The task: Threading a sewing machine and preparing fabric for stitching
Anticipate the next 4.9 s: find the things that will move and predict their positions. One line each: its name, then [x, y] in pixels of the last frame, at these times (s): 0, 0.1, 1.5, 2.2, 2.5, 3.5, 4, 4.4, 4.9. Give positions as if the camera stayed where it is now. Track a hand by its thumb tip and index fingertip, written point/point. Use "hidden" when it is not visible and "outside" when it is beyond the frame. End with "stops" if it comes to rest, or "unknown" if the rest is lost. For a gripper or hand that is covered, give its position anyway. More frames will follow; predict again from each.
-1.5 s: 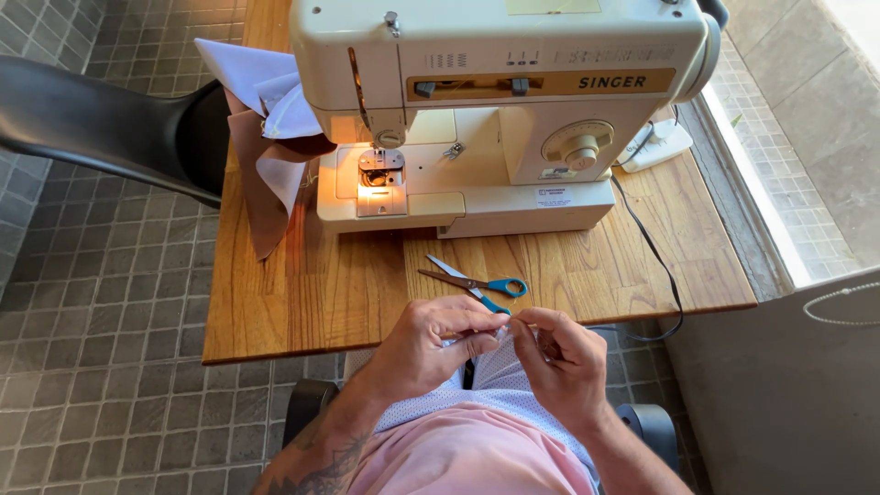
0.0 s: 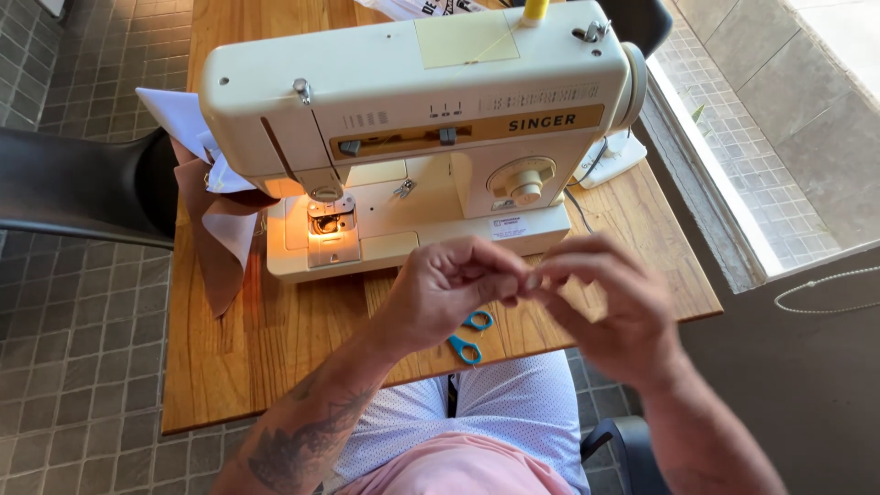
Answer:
small clear bobbin: [529, 282] [537, 251] [588, 27] hidden hidden [584, 29] stops
left hand: [520, 289]/[527, 270] [521, 262]/[533, 244] [492, 306]/[498, 299] [491, 301]/[497, 292] [485, 306]/[493, 302] [485, 86]/[476, 61] [453, 80]/[452, 85] [474, 114]/[461, 75] [446, 70]/[453, 85]
right hand: [534, 282]/[537, 270] [601, 160]/[613, 154] [719, 21]/[660, 33] unknown

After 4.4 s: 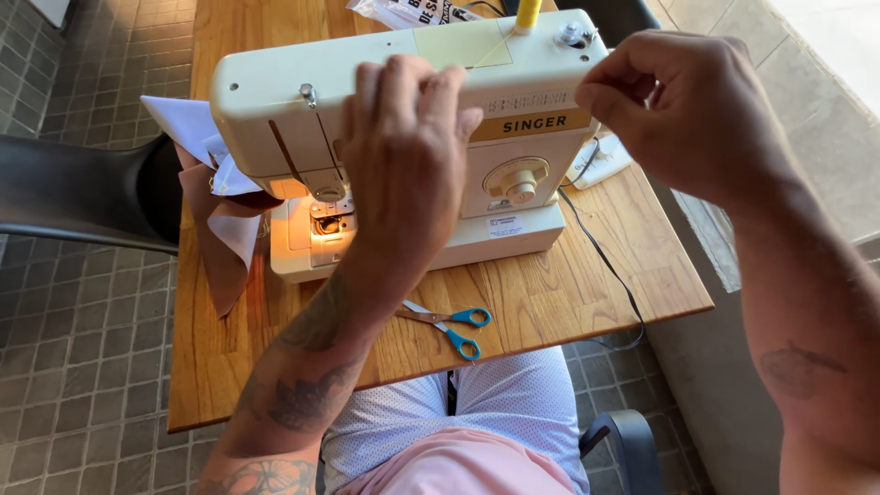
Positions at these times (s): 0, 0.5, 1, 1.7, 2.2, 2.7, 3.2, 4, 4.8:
yellow thread strand: [492, 51] [494, 51] [497, 86] [540, 84] [539, 93] [616, 21] [622, 29] [624, 51] [624, 25]
left hand: [465, 113]/[452, 76] [438, 72]/[445, 86] [482, 175]/[476, 143] [456, 375]/[451, 330] [435, 410]/[439, 380] [513, 18]/outside [549, 20]/[546, 27] [516, 28]/[529, 35] [553, 20]/[552, 31]
right hand: [591, 88]/[592, 91] [570, 19]/[565, 18] [500, 115]/[503, 141] [555, 130]/[532, 159] [552, 156]/[529, 192] [676, 24]/[656, 68] [682, 36]/[670, 74] [696, 76]/[679, 117] [732, 25]/[702, 61]

